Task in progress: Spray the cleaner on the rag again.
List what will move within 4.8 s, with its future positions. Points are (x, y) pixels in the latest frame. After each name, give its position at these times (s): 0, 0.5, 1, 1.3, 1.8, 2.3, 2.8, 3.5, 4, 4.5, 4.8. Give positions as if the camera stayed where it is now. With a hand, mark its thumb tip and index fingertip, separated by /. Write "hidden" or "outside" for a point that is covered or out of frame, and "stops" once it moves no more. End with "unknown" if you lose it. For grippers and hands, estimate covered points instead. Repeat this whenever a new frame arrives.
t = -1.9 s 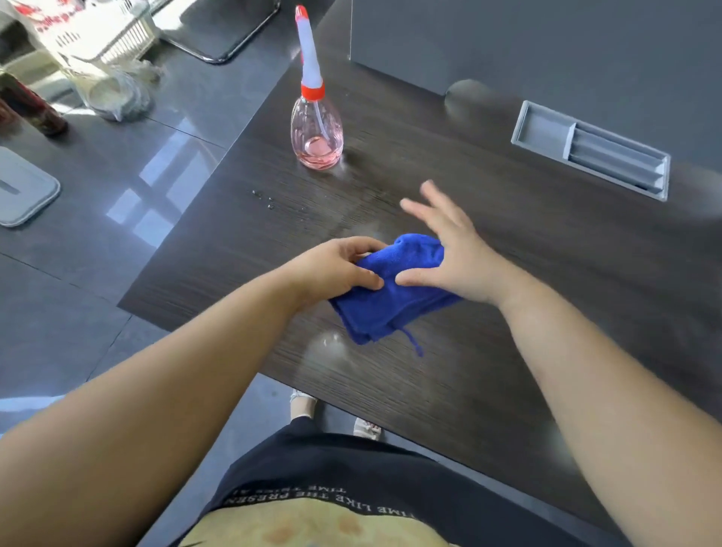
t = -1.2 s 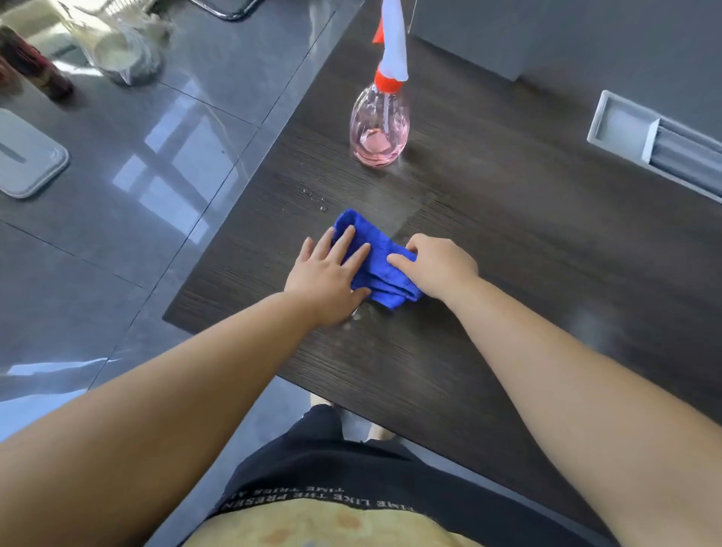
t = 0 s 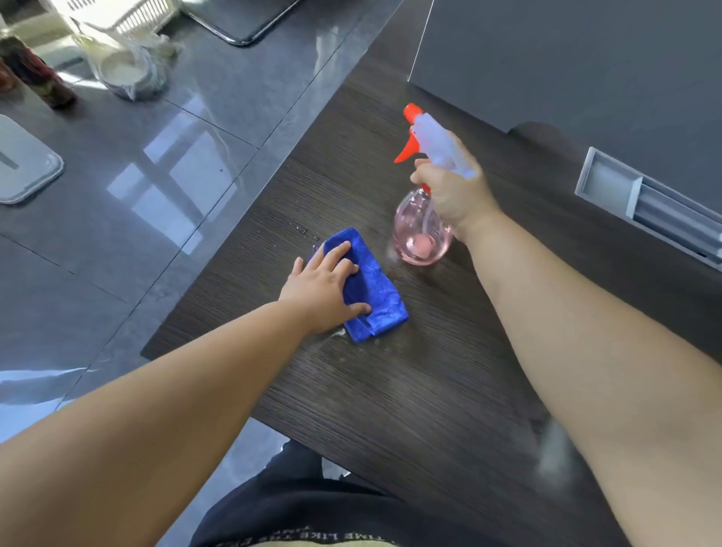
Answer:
blue cleaning rag: (368, 283) (366, 282) (362, 284) (362, 283) (364, 283) (362, 283) (363, 283) (358, 283) stops
pink spray bottle with white and red trigger: (424, 209) (477, 333) (460, 371) (471, 380) (475, 370) (457, 351) (466, 373) (466, 382) (468, 382) (458, 368) (444, 345)
left hand: (372, 304)/(357, 261) (385, 315)/(353, 260) (386, 325)/(340, 253) (386, 326)/(340, 253) (386, 325)/(342, 253) (387, 323)/(341, 251) (386, 321)/(353, 255) (384, 321)/(366, 264) (375, 343)/(381, 298) (371, 365)/(380, 310) (371, 369)/(382, 309)
right hand: (419, 175)/(414, 132) (430, 299)/(413, 267) (402, 323)/(384, 287) (402, 326)/(383, 304) (406, 316)/(389, 303) (387, 302)/(369, 282) (397, 322)/(387, 312) (399, 326)/(394, 315) (401, 328)/(396, 317) (390, 317)/(373, 298) (377, 298)/(373, 284)

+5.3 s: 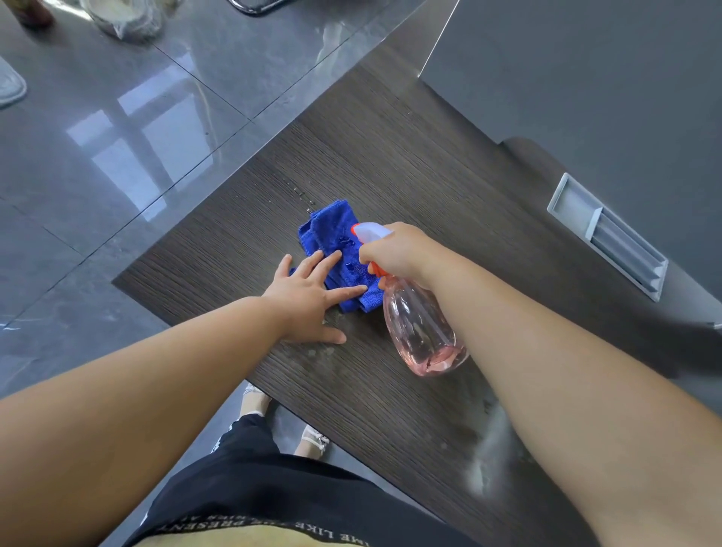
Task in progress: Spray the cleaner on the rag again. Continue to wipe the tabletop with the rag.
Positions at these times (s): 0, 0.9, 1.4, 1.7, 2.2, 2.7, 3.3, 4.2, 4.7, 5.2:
pink spray bottle with white and red trigger: (416, 312) (435, 339) (427, 304) (433, 315) (435, 320) (436, 336) (432, 338) (452, 326) (423, 169) (412, 164)
left hand: (349, 336)/(367, 279) (350, 300)/(345, 251) (338, 302)/(354, 263) (335, 301)/(354, 263) (333, 302)/(353, 262) (326, 306)/(353, 267) (322, 303)/(353, 271) stops
right hand: (364, 256)/(360, 244) (382, 284)/(371, 272) (377, 254)/(365, 249) (382, 265)/(365, 259) (381, 270)/(374, 259) (382, 286)/(378, 286) (374, 281)/(378, 286) (405, 271)/(395, 253) (434, 118)/(465, 93) (400, 159)/(421, 147)

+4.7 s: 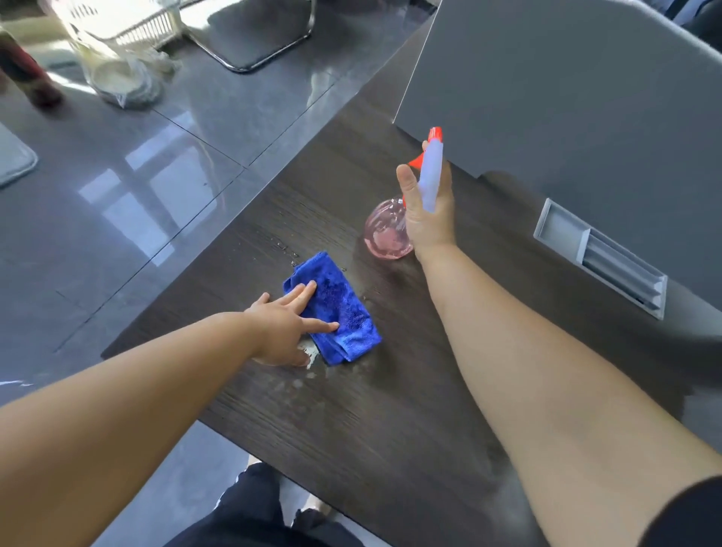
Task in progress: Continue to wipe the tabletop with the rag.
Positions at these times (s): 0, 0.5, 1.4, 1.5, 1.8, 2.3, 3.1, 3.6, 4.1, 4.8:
blue cleaning rag: (335, 308) (334, 307) (442, 329) (438, 344) (419, 345) (384, 367) (394, 289) (348, 313) (305, 205) (345, 373)
left hand: (310, 355)/(340, 321) (309, 355)/(338, 321) (325, 350)/(337, 343) (340, 368)/(352, 359) (341, 388)/(348, 351) (335, 375)/(336, 349) (325, 342)/(330, 328) (274, 324)/(277, 317) (255, 319)/(265, 321) (284, 344)/(288, 342)
right hand: (401, 171)/(429, 144) (376, 207)/(397, 192) (447, 345)/(456, 333) (438, 368)/(444, 351) (394, 375)/(411, 335) (372, 405)/(377, 370) (365, 303)/(381, 272) (331, 347)/(331, 315) (287, 226)/(288, 191) (338, 409)/(327, 377)

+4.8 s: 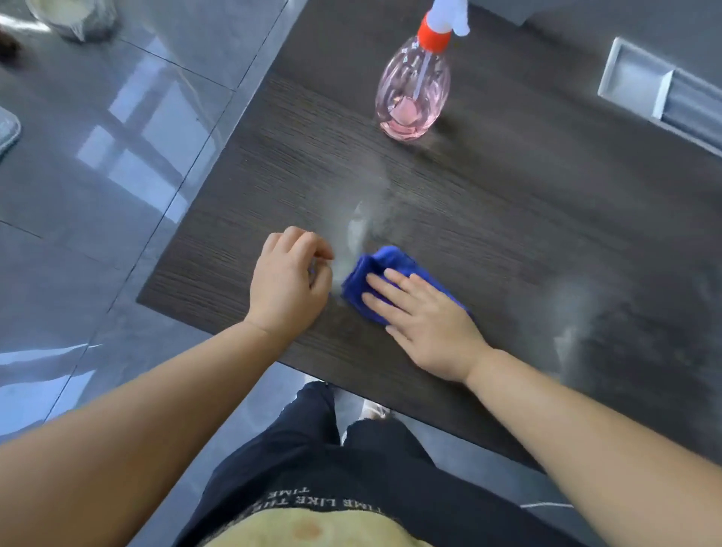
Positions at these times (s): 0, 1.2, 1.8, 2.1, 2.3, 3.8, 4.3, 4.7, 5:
blue cleaning rag: (389, 286) (567, 335) (482, 283) (555, 248) (469, 267) (533, 156) (524, 120) (614, 191) (587, 254)
left hand: (320, 262)/(324, 261) (421, 338)/(414, 317) (411, 307)/(399, 261) (411, 301)/(396, 267) (408, 286)/(394, 261) (452, 269)/(431, 221) (467, 267)/(427, 229) (509, 264)/(487, 236) (527, 275)/(509, 256)
right hand: (389, 323)/(370, 294) (521, 338)/(547, 305) (447, 307)/(460, 269) (516, 250)/(546, 221) (438, 297)/(443, 258) (515, 185)/(514, 146) (502, 142)/(507, 104) (585, 216)/(594, 183) (575, 286)/(562, 253)

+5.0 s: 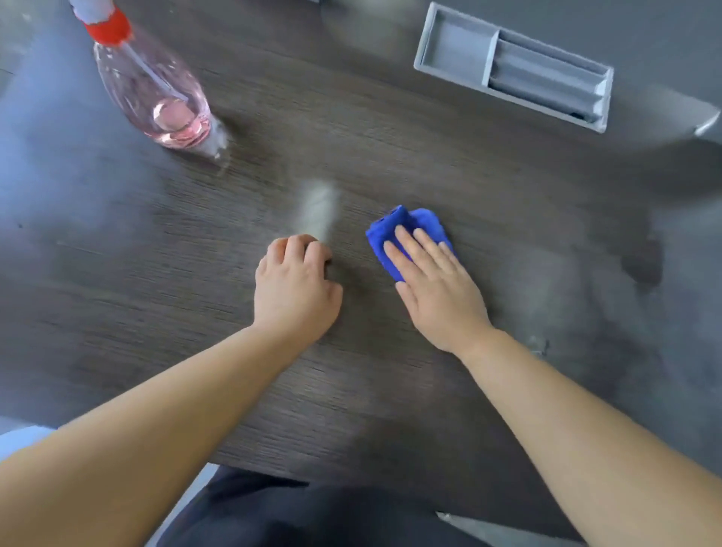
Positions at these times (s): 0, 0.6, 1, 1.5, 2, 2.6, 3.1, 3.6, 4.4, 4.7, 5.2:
blue cleaning rag: (413, 245) (541, 186) (563, 244) (541, 321) (429, 338) (315, 338) (283, 309) (313, 400) (551, 426) (626, 412) (654, 434)
left hand: (328, 282)/(322, 260) (379, 275)/(370, 242) (381, 282)/(371, 242) (358, 352)/(363, 315) (241, 386)/(240, 335) (208, 402)/(215, 358) (188, 403)/(203, 348) (254, 412)/(259, 363) (461, 451)/(444, 398) (460, 430)/(447, 391) (562, 466)/(547, 418)
right hand: (401, 282)/(393, 246) (510, 199)/(529, 166) (528, 258)/(550, 227) (499, 321)/(532, 291) (384, 344)/(412, 308) (274, 373)/(293, 325) (250, 352)/(257, 302) (293, 444)/(288, 399) (506, 432)/(532, 396) (590, 428)/(602, 391) (617, 440)/(636, 405)

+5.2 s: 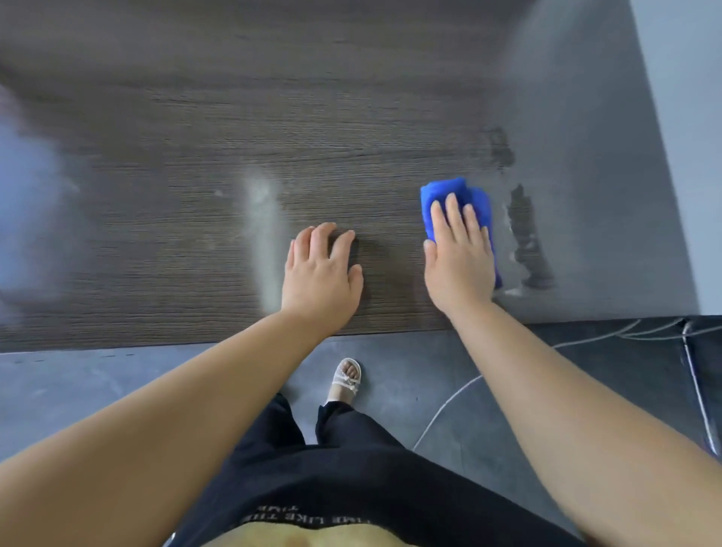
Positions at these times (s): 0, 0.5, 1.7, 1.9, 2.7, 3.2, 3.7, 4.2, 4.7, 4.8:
blue cleaning rag: (457, 221) (517, 233) (515, 176) (411, 194) (443, 124) (412, 107) (355, 108) (339, 90) (313, 72) (351, 18)
left hand: (355, 263)/(346, 233) (402, 259)/(394, 229) (360, 186)/(357, 158) (357, 187)/(353, 159) (373, 171)/(356, 118) (374, 170)/(353, 116) (319, 151)/(278, 110) (322, 158)/(270, 121) stops
right hand: (429, 239)/(438, 204) (482, 246)/(499, 215) (483, 183)/(505, 155) (384, 224)/(387, 195) (412, 143)/(423, 110) (390, 134)/(388, 106) (347, 143)/(332, 117) (334, 130)/(315, 103) (320, 103)/(296, 76) (343, 54)/(328, 23)

